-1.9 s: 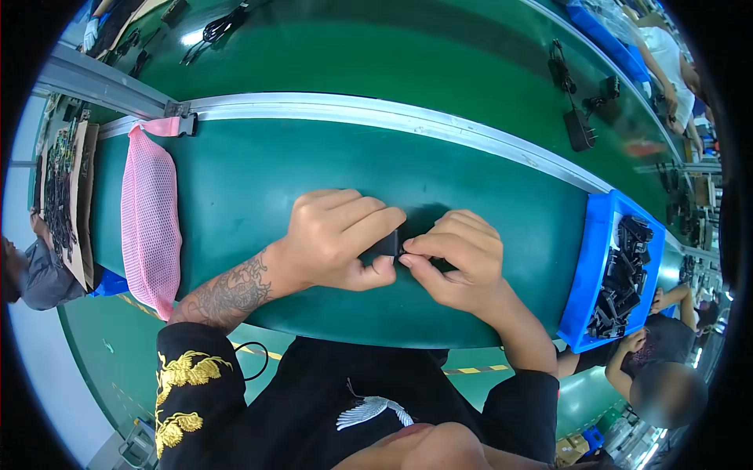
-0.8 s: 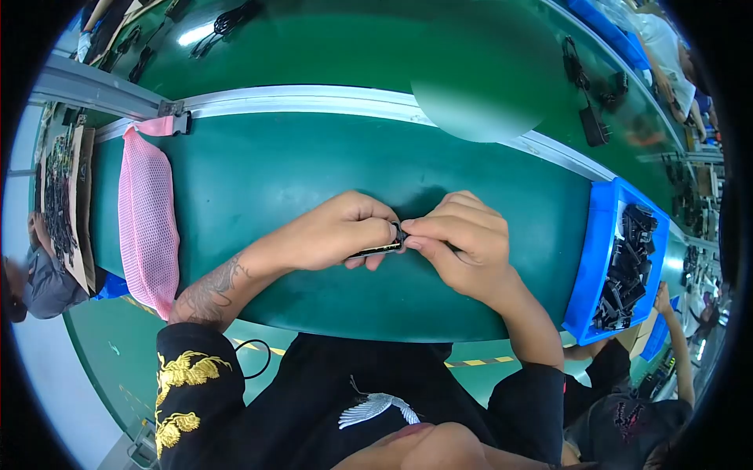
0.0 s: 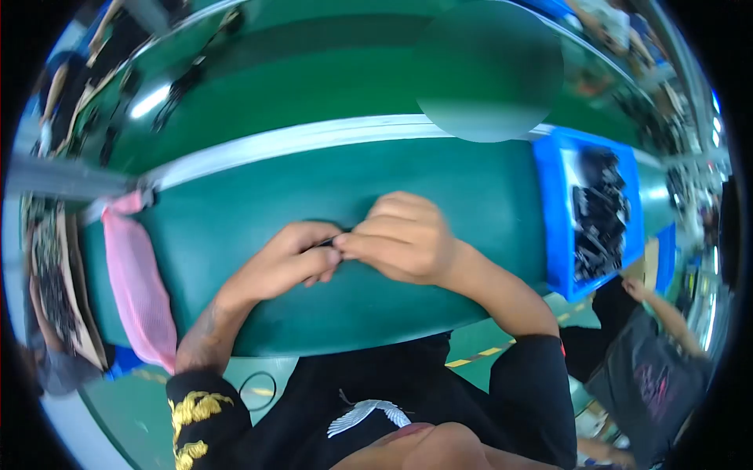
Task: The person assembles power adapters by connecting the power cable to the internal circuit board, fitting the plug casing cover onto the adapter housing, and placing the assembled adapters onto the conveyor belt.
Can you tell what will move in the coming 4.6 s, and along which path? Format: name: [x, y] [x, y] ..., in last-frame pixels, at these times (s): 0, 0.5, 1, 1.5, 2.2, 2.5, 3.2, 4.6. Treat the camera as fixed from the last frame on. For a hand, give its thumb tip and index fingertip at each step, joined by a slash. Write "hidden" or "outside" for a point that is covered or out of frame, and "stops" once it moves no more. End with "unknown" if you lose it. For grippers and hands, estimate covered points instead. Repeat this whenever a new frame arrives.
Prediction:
black power adapter with cable: [329, 242] [320, 240] [322, 243] [299, 224] [296, 215] [302, 223] [308, 233] [311, 254]
black plug casing cover: hidden hidden [575, 195] [458, 207] [345, 192] [322, 230] [324, 233] [326, 263]
left hand: [341, 253]/[346, 263] [339, 253]/[336, 231] [337, 248]/[332, 222] [328, 230]/[304, 210] [303, 207]/[307, 186] [302, 210]/[304, 188] [315, 238]/[303, 203] [320, 271]/[329, 234]
right hand: [352, 251]/[349, 242] [462, 213]/[470, 198] [580, 202]/[586, 200] [470, 240]/[467, 235] [358, 225]/[346, 176] [326, 245]/[315, 219] [325, 257]/[318, 223] [321, 311]/[311, 250]

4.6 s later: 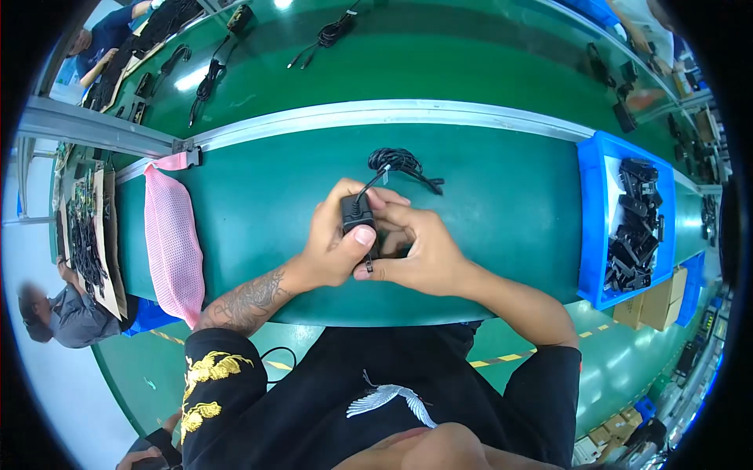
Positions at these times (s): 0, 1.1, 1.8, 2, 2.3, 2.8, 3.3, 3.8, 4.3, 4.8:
black power adapter with cable: [356, 221] [457, 28] hidden hidden hidden hidden [544, 75] stops
black power adapter with cable: outside outside outside outside [262, 269] [309, 233] [349, 197] [317, 202] [383, 218] [367, 227]
left hand: [367, 232]/[377, 202] [378, 198]/[375, 159] [376, 192]/[370, 157] [375, 193]/[373, 164] [330, 137]/[409, 186] [374, 206]/[368, 197] [384, 213]/[380, 192] [361, 215]/[367, 213] [381, 197]/[385, 218] [378, 220]/[379, 241]
right hand: [360, 276]/[357, 217] [446, 32]/[445, 3] outside outside [341, 224]/[308, 186] [419, 192]/[417, 150] [407, 217]/[408, 203] [387, 224]/[385, 211] [404, 210]/[403, 200] [398, 229]/[394, 222]

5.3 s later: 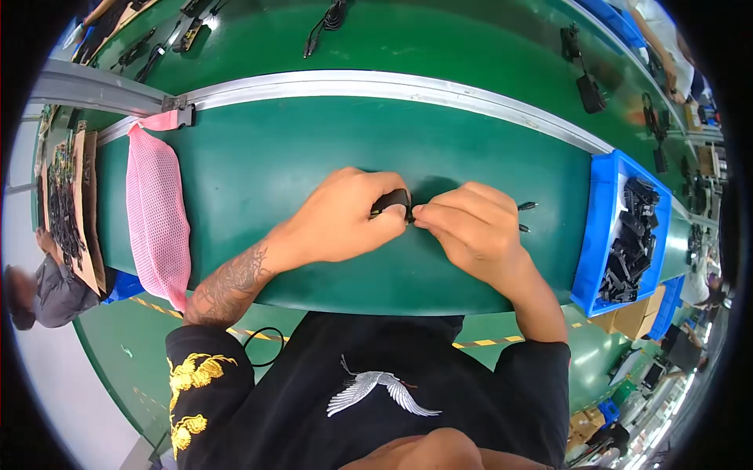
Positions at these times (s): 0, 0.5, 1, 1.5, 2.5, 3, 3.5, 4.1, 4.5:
black power adapter with cable: [392, 206] [401, 219] [393, 225] [392, 211] [394, 209] [397, 207] [396, 195] [382, 196] [375, 185]
black plug casing cover: hidden hidden hidden hidden hidden hidden hidden [648, 213] [480, 200]
left hand: [390, 212]/[395, 208] [404, 216]/[399, 233] [403, 221]/[405, 242] [392, 225]/[399, 209] [400, 220]/[407, 203] [415, 221]/[414, 198] [412, 210]/[409, 183] [373, 147]/[419, 178] [367, 134]/[416, 163]
right hand: [427, 222]/[426, 214] [423, 218]/[426, 207] [424, 224]/[426, 213] [422, 228]/[423, 217] [425, 220]/[426, 202] [430, 215]/[431, 202] [564, 211]/[575, 202] [643, 232]/[653, 213] [494, 225]/[502, 183]

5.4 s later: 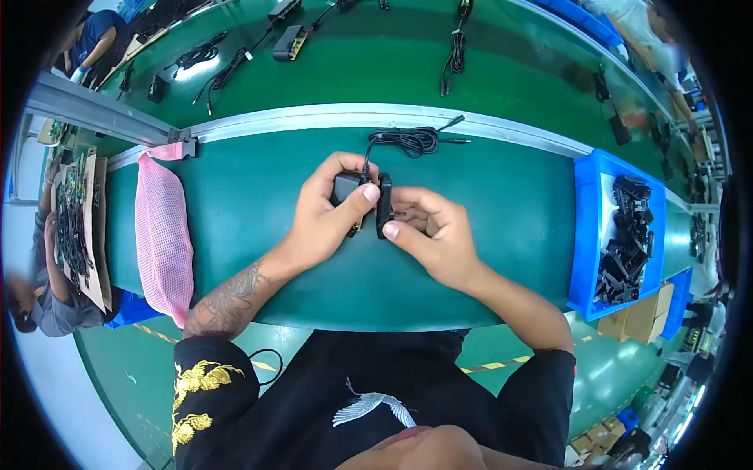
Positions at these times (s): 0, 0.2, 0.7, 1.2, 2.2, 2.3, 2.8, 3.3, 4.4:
black power adapter with cable: [348, 200] [351, 198] [356, 203] [346, 203] [364, 218] [365, 220] [370, 233] [378, 237] [352, 263]
black plug casing cover: [385, 206] [412, 201] [399, 210] [378, 204] [435, 227] [431, 229] [419, 240] [418, 248] [430, 255]
left hand: [375, 189]/[370, 174] [383, 202]/[376, 190] [372, 204]/[372, 184] [361, 179]/[366, 177] [385, 235]/[386, 219] [383, 238]/[386, 218] [372, 236]/[372, 212] [373, 240]/[374, 218] [379, 250]/[390, 261]
right hand: [386, 228]/[382, 194] [416, 222]/[403, 173] [410, 230]/[391, 183] [379, 227]/[377, 192] [400, 214]/[397, 199] [396, 227]/[392, 210] [397, 236]/[392, 226] [400, 239]/[397, 229] [401, 245]/[391, 240]

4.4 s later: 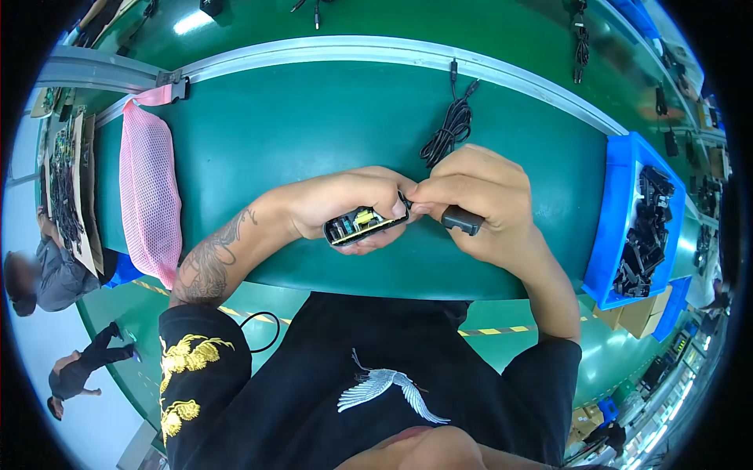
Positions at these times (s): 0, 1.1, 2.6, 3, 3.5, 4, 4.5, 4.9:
black power adapter with cable: [366, 222] [374, 144] [372, 150] [370, 148] [372, 149] [366, 173] [361, 169] [396, 177]
black plug casing cover: [462, 220] [428, 136] [402, 151] [401, 149] [401, 149] [393, 176] [389, 176] [409, 188]
left hand: [402, 209]/[411, 221] [386, 126]/[391, 106] [383, 128]/[390, 107] [381, 126]/[387, 103] [382, 129]/[388, 106] [388, 180]/[376, 135] [398, 171]/[373, 138] [403, 168]/[409, 137]
right hand: [426, 203]/[418, 197] [429, 155]/[430, 108] [405, 172]/[401, 138] [404, 172]/[399, 137] [403, 174]/[400, 138] [393, 197]/[396, 162] [380, 210]/[387, 175] [383, 239]/[383, 166]

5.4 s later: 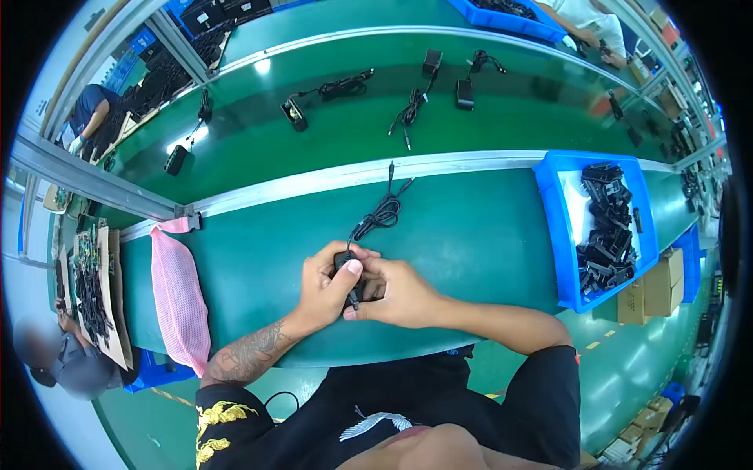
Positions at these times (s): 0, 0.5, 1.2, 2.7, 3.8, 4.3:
black power adapter with cable: [347, 276] [370, 240] [273, 133] [304, 132] stops
black plug casing cover: [355, 288] [368, 245] hidden hidden hidden hidden
black power adapter with cable: [294, 114] [294, 114] [294, 114] [348, 268] [371, 289] [371, 288]
left hand: [355, 262]/[364, 255] [367, 235]/[364, 213] [278, 115]/[272, 113] [344, 265]/[359, 252] [346, 276]/[358, 269] [351, 277]/[350, 266]
right hand: [348, 318]/[344, 276] [359, 274]/[359, 222] [375, 251]/[370, 240] [374, 266]/[376, 243] [366, 276]/[365, 269] [372, 271]/[366, 265]

